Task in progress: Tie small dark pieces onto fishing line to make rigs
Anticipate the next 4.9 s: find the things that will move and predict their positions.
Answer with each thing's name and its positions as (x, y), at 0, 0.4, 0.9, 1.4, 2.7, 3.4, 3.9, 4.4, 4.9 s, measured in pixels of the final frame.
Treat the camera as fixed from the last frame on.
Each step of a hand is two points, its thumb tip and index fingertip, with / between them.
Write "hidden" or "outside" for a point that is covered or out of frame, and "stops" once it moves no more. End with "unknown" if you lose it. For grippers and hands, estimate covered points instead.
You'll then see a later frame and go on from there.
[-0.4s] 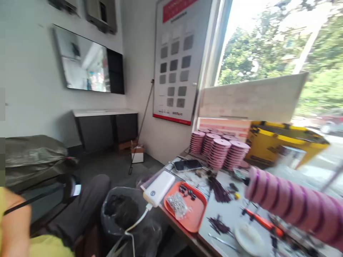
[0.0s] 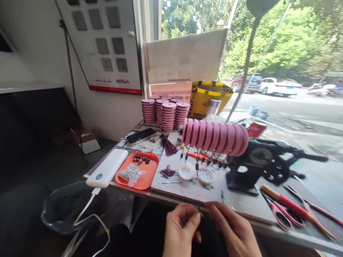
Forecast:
fishing line with small dark rig piece: (200, 208) (203, 204) (207, 209) (206, 212) (201, 207) (200, 198) (217, 219) (212, 219) (194, 199)
left hand: (205, 215)/(203, 219) (208, 206)/(206, 210) (211, 213)/(213, 218) (209, 214)/(209, 222) (205, 206)/(204, 216) (201, 206)/(207, 214) (215, 220)/(210, 219) (211, 217)/(214, 225) (195, 207)/(204, 209)
right hand: (211, 210)/(205, 209) (209, 198)/(203, 205) (210, 198)/(206, 210) (207, 201)/(203, 202) (200, 202)/(201, 211) (200, 186)/(197, 189) (231, 243)/(215, 236) (224, 256)/outside (189, 186)/(190, 194)

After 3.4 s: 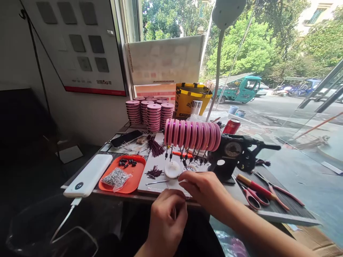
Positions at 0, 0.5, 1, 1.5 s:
fishing line with small dark rig piece: (183, 194) (198, 211) (194, 211) (178, 195)
left hand: (184, 201)/(189, 208) (195, 212)/(192, 212) (193, 209)/(196, 217) (178, 204)/(187, 203)
right hand: (183, 183)/(181, 186) (208, 230)/(196, 227) (202, 243)/(198, 251) (172, 184)/(174, 191)

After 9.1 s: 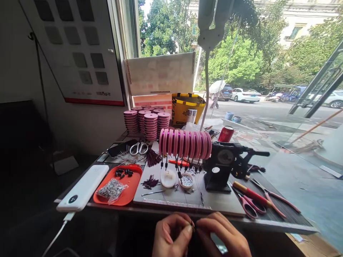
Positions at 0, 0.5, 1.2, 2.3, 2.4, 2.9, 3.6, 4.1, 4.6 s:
fishing line with small dark rig piece: (193, 226) (193, 223) (194, 226) (177, 212) (171, 206) (188, 215) (176, 205) (185, 218) (182, 213)
left hand: (197, 226)/(194, 236) (197, 227)/(193, 234) (194, 225)/(190, 227) (178, 222)/(188, 222) (179, 217)/(185, 224) (186, 221)/(182, 216) (180, 219)/(189, 216) (187, 222)/(184, 221) (181, 221)/(185, 223)
right hand: (200, 226)/(198, 230) (197, 223)/(199, 232) (198, 242)/(195, 245) (163, 203)/(162, 210) (171, 213)/(167, 218) (191, 234)/(187, 238) (174, 198)/(178, 201) (184, 239)/(183, 246) (178, 212)/(178, 216)

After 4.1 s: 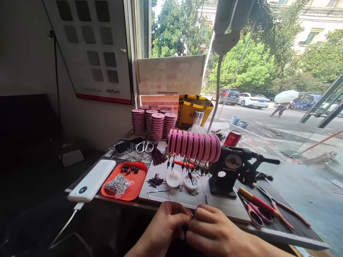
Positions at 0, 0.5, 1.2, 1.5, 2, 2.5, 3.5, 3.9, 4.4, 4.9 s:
fishing line with small dark rig piece: (191, 216) (188, 211) (182, 206) (185, 208) (188, 217) (183, 205) (182, 209) (182, 209) (182, 207) (184, 210)
left hand: (193, 220)/(189, 219) (187, 218)/(191, 221) (111, 213)/(144, 224) (169, 216)/(174, 224) (195, 224)/(190, 223) (186, 219)/(194, 224) (181, 215)/(188, 215) (186, 211)/(189, 221) (182, 218)/(190, 217) (184, 216)/(190, 225)
right hand: (191, 235)/(189, 243) (185, 210)/(184, 213) (180, 198)/(184, 206) (185, 212)/(187, 218) (190, 232)/(187, 241) (182, 206)/(184, 209) (173, 202)/(180, 204) (178, 203)/(183, 206) (175, 200)/(179, 203) (187, 211)/(183, 216)

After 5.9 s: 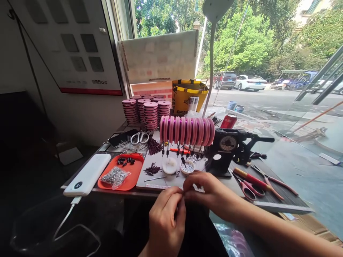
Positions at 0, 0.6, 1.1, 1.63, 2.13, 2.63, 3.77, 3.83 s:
fishing line with small dark rig piece: (184, 194) (183, 186) (182, 192) (181, 191) (191, 209) (192, 210) (197, 212) (197, 212)
left hand: (179, 198)/(186, 198) (181, 191)/(186, 189) (177, 195)/(183, 199) (177, 198)/(185, 198) (192, 209)/(187, 207) (194, 211)/(187, 207) (194, 211)/(195, 217) (193, 211)/(194, 217)
right hand: (184, 195)/(185, 196) (185, 186)/(186, 187) (186, 195)/(184, 196) (185, 192)/(181, 197) (205, 220)/(196, 222) (199, 222)/(190, 224) unknown

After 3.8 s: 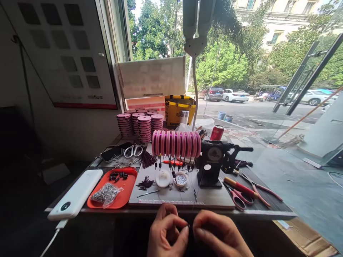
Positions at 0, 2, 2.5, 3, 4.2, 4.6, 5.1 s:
fishing line with small dark rig piece: (190, 226) (186, 223) (182, 221) (183, 223) hidden (189, 227) (189, 229)
right hand: (196, 230)/(195, 236) (191, 227)/(189, 226) (191, 227)/(187, 226) (192, 221)/(191, 220) unknown

